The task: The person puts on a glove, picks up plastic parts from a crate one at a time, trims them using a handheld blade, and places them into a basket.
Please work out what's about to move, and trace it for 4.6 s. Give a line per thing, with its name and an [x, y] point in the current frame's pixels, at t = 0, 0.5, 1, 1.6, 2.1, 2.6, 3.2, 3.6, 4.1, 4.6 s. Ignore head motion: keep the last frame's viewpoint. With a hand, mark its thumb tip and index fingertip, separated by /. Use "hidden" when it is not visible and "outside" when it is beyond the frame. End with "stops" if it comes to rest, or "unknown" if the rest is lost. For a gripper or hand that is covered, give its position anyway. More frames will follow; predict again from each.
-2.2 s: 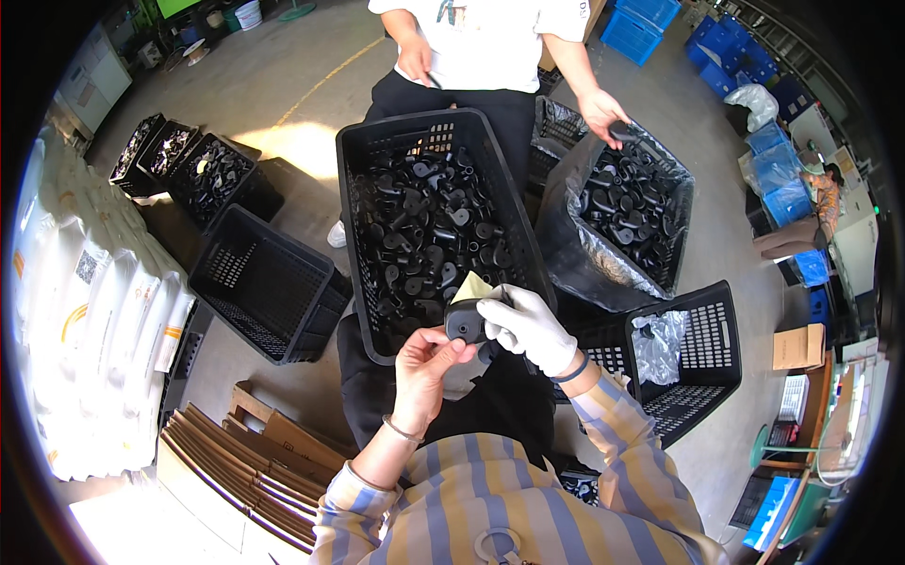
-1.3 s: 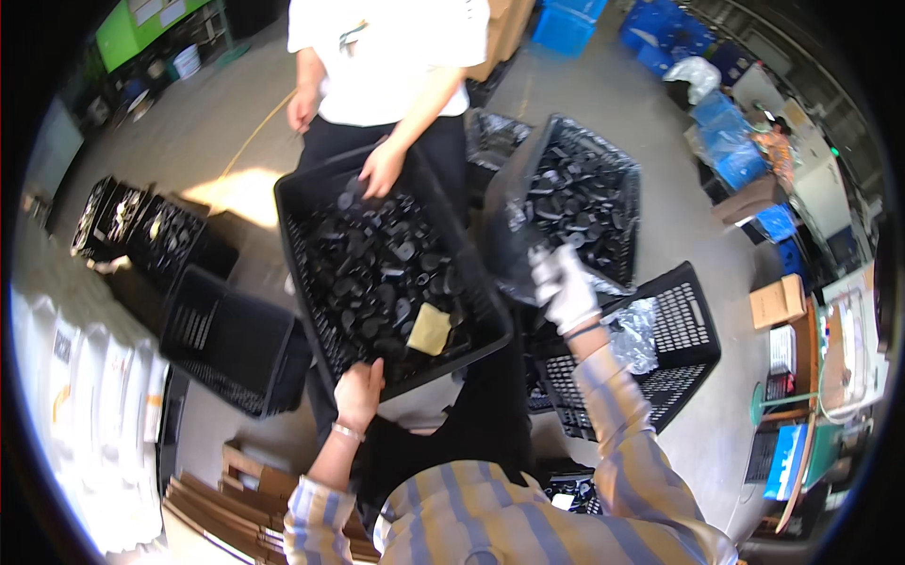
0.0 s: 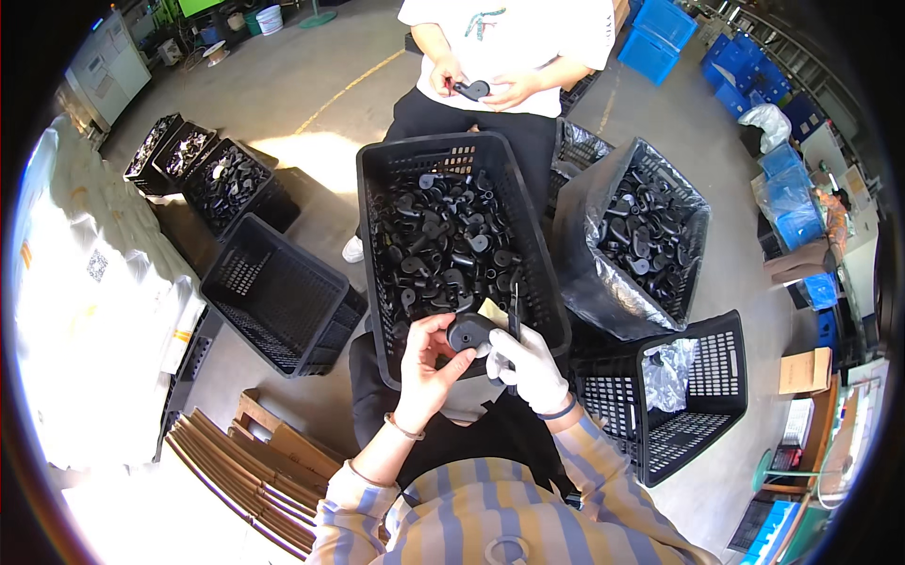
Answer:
black plastic caster part: [471, 331] [516, 340] [602, 368] hidden hidden hidden hidden hidden hidden hidden
thin dark trimming blade: [515, 322] [557, 331] [612, 366] hidden hidden hidden hidden hidden [514, 283] [539, 330]
black perforated crate with clear plastic bag: [682, 390] [682, 390] [682, 390] [682, 390] [682, 390] [686, 390] [681, 400] [676, 416] stops
left hand: [474, 355]/[453, 315] [463, 359]/[455, 318] [415, 355]/[410, 333] [402, 360]/[400, 339] [400, 363]/[398, 342] [403, 358]/[401, 337] [409, 347]/[411, 328] [436, 323]/[429, 308] [451, 326]/[482, 305] outside/[775, 542]
right hand: [495, 335]/[481, 329] [538, 350]/[529, 334] [598, 365]/[596, 364] [607, 409]/[612, 400] [586, 354]/[603, 342] [629, 437]/[636, 429] [648, 486]/[656, 472] [551, 357]/[552, 339] [506, 306]/[497, 306] [529, 320]/[524, 323]

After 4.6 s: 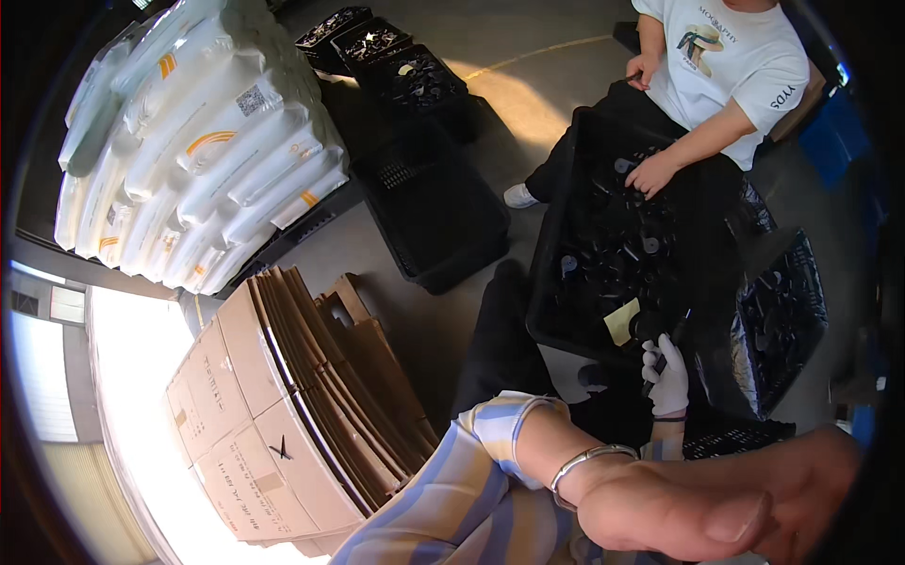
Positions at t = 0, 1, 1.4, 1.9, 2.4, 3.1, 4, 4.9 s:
black plastic caster part: hidden [644, 331] [641, 337] [635, 344] [634, 345] [639, 349] [627, 352] [642, 343]
thin dark trimming blade: [667, 349] [685, 348] [684, 352] [679, 366] [677, 366] [669, 358] [649, 365] [673, 368]
right hand: [665, 335]/[658, 336] [663, 345]/[659, 326] [659, 351]/[658, 330] [654, 365]/[660, 349] [651, 368]/[657, 351] [648, 337]/[654, 338] [635, 351]/[648, 342] [657, 354]/[662, 338]

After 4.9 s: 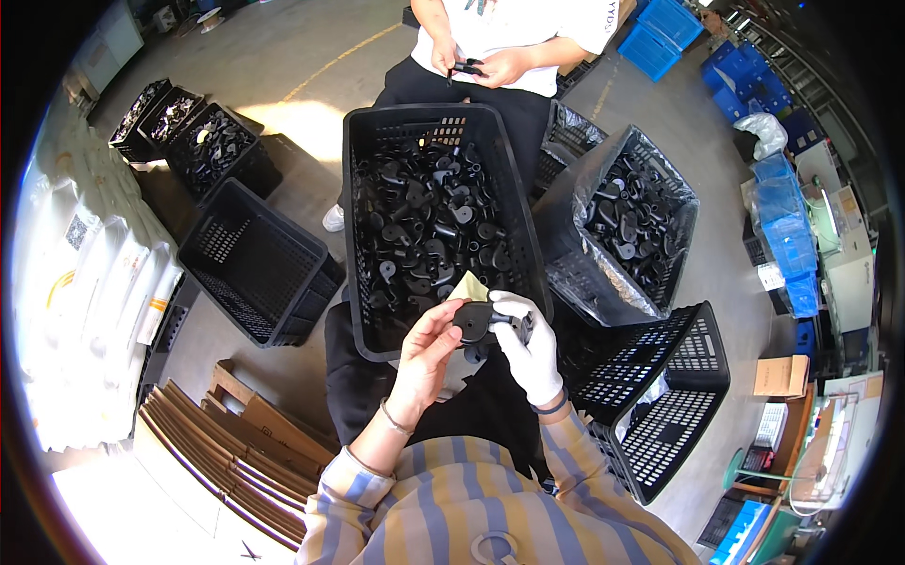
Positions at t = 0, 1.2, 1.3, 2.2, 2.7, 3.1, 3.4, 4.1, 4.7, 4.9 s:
black plastic caster part: hidden hidden hidden [444, 329] [462, 316] [459, 331] [456, 331] [463, 332] [455, 361] [443, 339]
thin dark trimming blade: [525, 329] [566, 333] [557, 331] [493, 307] [515, 319] [510, 339] [520, 333] [530, 330] [499, 325] [498, 317]
left hand: [456, 330]/[458, 301] [398, 301]/[391, 292] [396, 301]/[391, 293] [455, 325]/[444, 331] [374, 293]/[424, 301] [429, 332]/[437, 317] [431, 338]/[430, 318] [444, 360]/[455, 342] [429, 339]/[467, 338] [416, 328]/[451, 320]
right hand: [500, 323]/[498, 306] [567, 308]/[551, 304] [553, 314]/[538, 310] [468, 323]/[467, 331] [483, 326]/[481, 314] [486, 342]/[483, 317] [485, 343]/[485, 311] [490, 343]/[492, 308] [485, 335]/[473, 311] [499, 314]/[480, 319]

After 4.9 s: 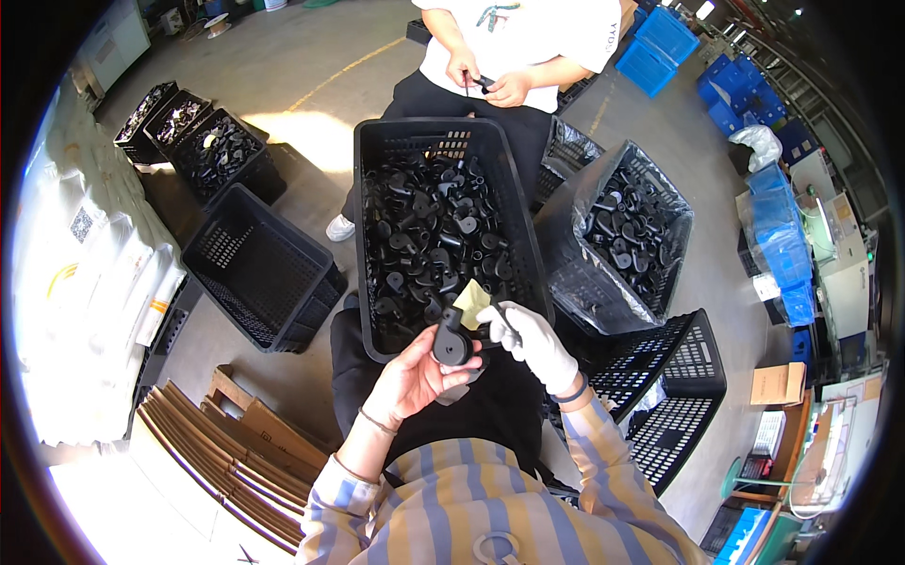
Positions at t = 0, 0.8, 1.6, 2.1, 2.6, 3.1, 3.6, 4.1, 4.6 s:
black plastic caster part: [451, 340] [436, 329] [460, 337] [477, 367] [469, 332] [467, 333] [462, 328] [474, 321] [476, 335]
thin dark trimming blade: [503, 319] [468, 345] [481, 341] [517, 366] [500, 305] [506, 308] [507, 315] [490, 315] [509, 293]
left hand: [426, 329]/[459, 322] [425, 340]/[442, 318] [465, 363]/[454, 324] [456, 367]/[469, 353] [437, 342]/[442, 337] [460, 355]/[460, 344] [449, 326]/[446, 323] [472, 348]/[459, 323] [461, 350]/[465, 325]
right hand: [505, 316]/[487, 322] [502, 356]/[488, 330] [496, 344]/[489, 340] [504, 336]/[498, 375] [473, 321]/[476, 315] [482, 310]/[480, 310] [480, 316]/[484, 319] [457, 315]/[474, 307] [478, 292]/[478, 308]

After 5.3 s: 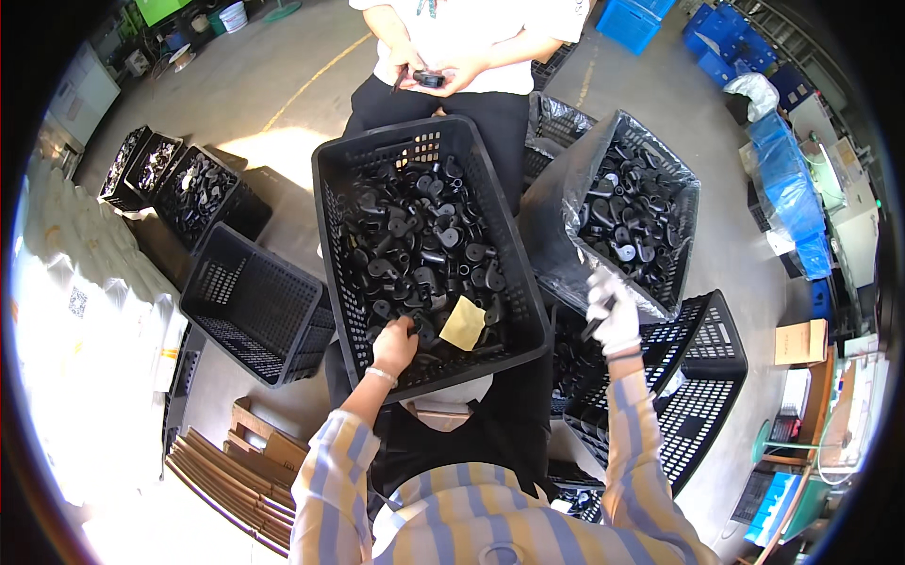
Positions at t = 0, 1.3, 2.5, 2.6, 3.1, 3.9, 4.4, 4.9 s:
black plastic caster part: [414, 326] [446, 349] [453, 419] [453, 427] [440, 395] [421, 381] [426, 387] [470, 423]
thin dark trimming blade: [598, 318] [477, 348] [472, 386] [467, 387] [467, 364] [446, 395] [450, 391] [492, 409]
left hand: [415, 339]/[412, 329] [428, 370]/[443, 369] [429, 393]/[457, 383] [431, 398]/[469, 392] [405, 391]/[452, 385] [401, 396]/[419, 374] [423, 411]/[425, 378] [442, 431]/[455, 420]
right hand: [620, 271]/[599, 273] [458, 365]/[446, 354] [461, 413]/[466, 393] [454, 409]/[460, 391] [469, 380]/[467, 366] [468, 403]/[467, 386] [472, 400]/[475, 389] [472, 390]/[487, 422]

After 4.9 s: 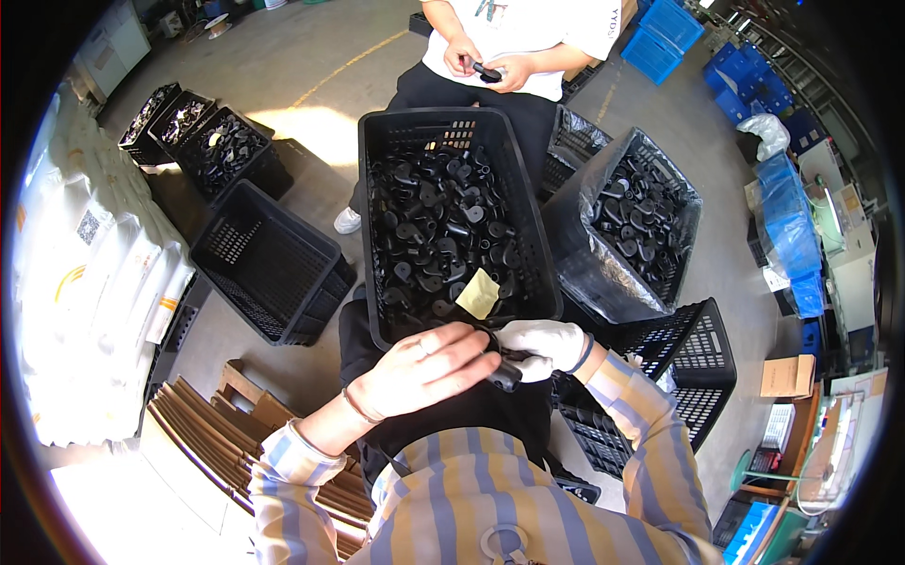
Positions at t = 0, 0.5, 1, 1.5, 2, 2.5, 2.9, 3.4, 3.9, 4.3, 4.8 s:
black plastic caster part: [493, 362] [465, 325] [466, 322] [467, 311] [469, 308] [468, 308] [472, 314] [449, 340] [548, 280] hidden hidden
thin dark trimming blade: [513, 353] [499, 300] [508, 304] [511, 308] [515, 310] [509, 323] [516, 325] [542, 330] [561, 333] [578, 325] [551, 349]
left hand: [465, 369]/[485, 349] [430, 318]/[445, 324] [462, 347]/[459, 332] [459, 325]/[447, 309] [460, 328]/[458, 340] [425, 310]/[448, 336] [454, 335]/[458, 327] [451, 339]/[448, 339] [444, 301]/[442, 296] [415, 324]/[412, 294] [426, 331]/[423, 312]
right hand: [497, 332]/[507, 367] [472, 322]/[469, 317] [482, 311]/[477, 312] [481, 313]/[485, 308] [491, 303]/[489, 309] [488, 306]/[485, 314] [482, 337]/[486, 303] [469, 316]/[461, 315] [573, 280]/[555, 288] [589, 297]/[567, 297] [556, 312]/[537, 312]

